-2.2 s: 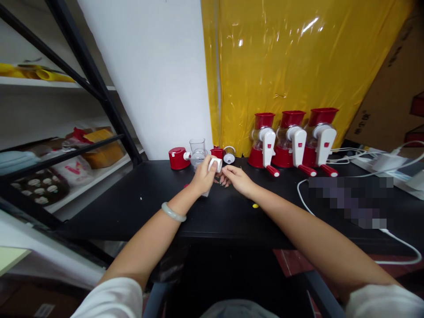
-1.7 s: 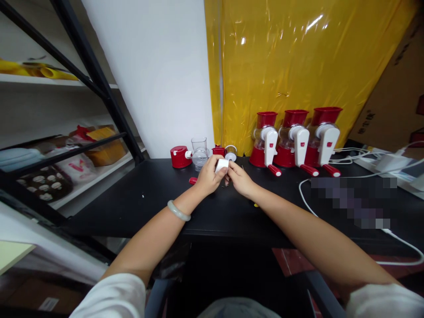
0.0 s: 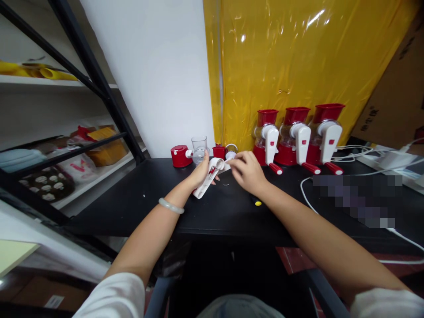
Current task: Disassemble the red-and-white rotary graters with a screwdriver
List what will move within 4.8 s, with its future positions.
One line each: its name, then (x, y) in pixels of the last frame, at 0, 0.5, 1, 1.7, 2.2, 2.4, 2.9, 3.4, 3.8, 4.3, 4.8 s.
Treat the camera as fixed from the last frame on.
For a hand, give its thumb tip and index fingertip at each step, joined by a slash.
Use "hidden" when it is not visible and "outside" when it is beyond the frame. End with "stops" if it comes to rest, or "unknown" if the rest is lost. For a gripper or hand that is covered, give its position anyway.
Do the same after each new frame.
white crank arm: (209, 178) (210, 187) (219, 180) (219, 180) (219, 179) (219, 178) (221, 175) (227, 178) (228, 175) (229, 177) (230, 180)
flat white crank cover: (224, 168) (224, 168) (223, 167) (223, 168) (222, 168) (222, 166) (222, 168) (226, 171) (228, 168) (232, 167) (234, 167)
left hand: (208, 149)/(222, 169) (216, 153)/(228, 171) (229, 182)/(229, 175) (227, 178)/(228, 176) (224, 177)/(224, 177) (222, 176)/(221, 178) (222, 177)/(223, 177) (225, 180)/(229, 179) (228, 183)/(231, 172) (228, 185)/(233, 172) (228, 188)/(233, 178)
right hand: (232, 166)/(226, 163) (216, 180)/(217, 181) (227, 170)/(227, 168) (228, 171)/(226, 171) (227, 172)/(226, 174) (230, 176)/(228, 177) (231, 172)/(229, 166) (231, 173)/(228, 167) (229, 178)/(231, 171) (231, 182)/(233, 175) (234, 184)/(227, 181)

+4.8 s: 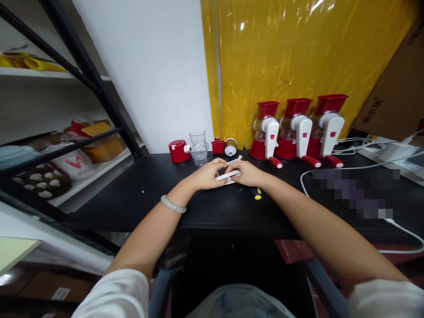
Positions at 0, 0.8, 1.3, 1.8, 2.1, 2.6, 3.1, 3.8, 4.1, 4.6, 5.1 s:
white crank arm: (229, 175) (222, 163) (223, 163) (229, 168) (220, 154) (228, 155) (226, 154) (226, 152) (229, 152) (203, 149) (181, 165)
flat white crank cover: (233, 162) (218, 153) (221, 153) (231, 157) (250, 145) (231, 165) (228, 161) (229, 160) (231, 157) (206, 152) hidden
left hand: (227, 183)/(232, 172) (217, 167)/(217, 155) (219, 167)/(219, 155) (225, 173)/(230, 163) (215, 162)/(217, 149) (233, 179)/(228, 146) (226, 170)/(224, 149) (231, 171)/(224, 145) (230, 170)/(226, 147) (203, 164)/(202, 150) (180, 176)/(179, 173)
right hand: (233, 178)/(226, 176) (243, 192)/(237, 177) (229, 174)/(235, 174) (234, 152)/(238, 151) (256, 137)/(263, 139) (233, 147)/(236, 158) (229, 151)/(233, 155) (228, 153)/(233, 150) (227, 154)/(231, 149) (234, 150)/(238, 144) (227, 157)/(225, 156)

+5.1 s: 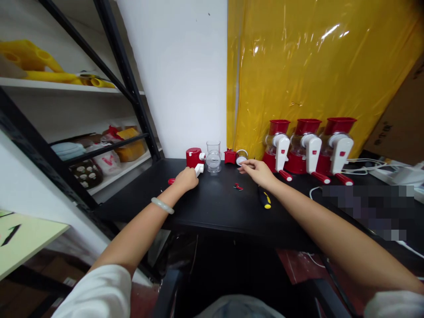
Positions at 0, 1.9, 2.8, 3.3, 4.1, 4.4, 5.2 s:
white crank arm: (198, 170) hidden (192, 177) stops
black and yellow screwdriver: (262, 195) (259, 157) stops
clear plastic grater housing: (213, 156) hidden (206, 142) (207, 143) (209, 146) stops
right hand: (241, 165)/(239, 165) (270, 162)/(267, 156) (267, 163)/(274, 153) (282, 156)/(281, 159) (286, 152)/(277, 159) (277, 156)/(276, 155) (278, 157)/(281, 152)

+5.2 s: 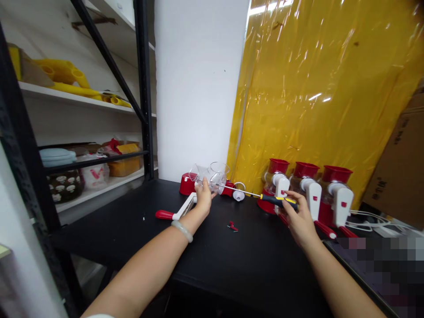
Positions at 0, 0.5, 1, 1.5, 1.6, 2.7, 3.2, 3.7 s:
right hand: (282, 199)/(284, 193) (285, 196)/(280, 199) (289, 197)/(279, 201) (289, 198)/(282, 199) (285, 198)/(282, 198) (289, 196)/(283, 200) (284, 199)/(284, 199) (285, 201)/(287, 196)

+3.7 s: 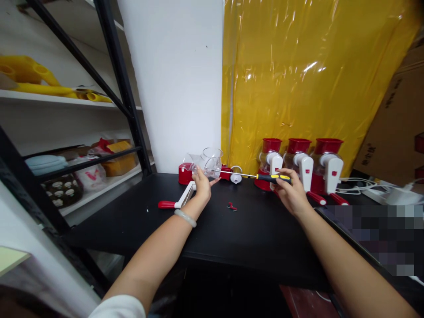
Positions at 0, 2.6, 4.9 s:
black and yellow screwdriver: (258, 177) (259, 179) (273, 176)
left hand: (196, 166)/(198, 167) (196, 165)/(197, 166) (203, 162)/(212, 161)
right hand: (276, 178)/(279, 173) (281, 173)/(276, 180) (299, 170)/(296, 174)

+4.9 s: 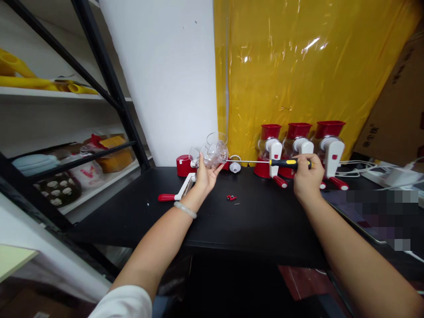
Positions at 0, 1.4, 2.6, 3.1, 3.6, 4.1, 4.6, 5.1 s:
black and yellow screwdriver: (272, 163) (269, 165) (264, 169) stops
right hand: (299, 155)/(295, 160) (297, 155)/(289, 162) (285, 158)/(283, 167) (287, 156)/(283, 165) (283, 158)/(282, 166) stops

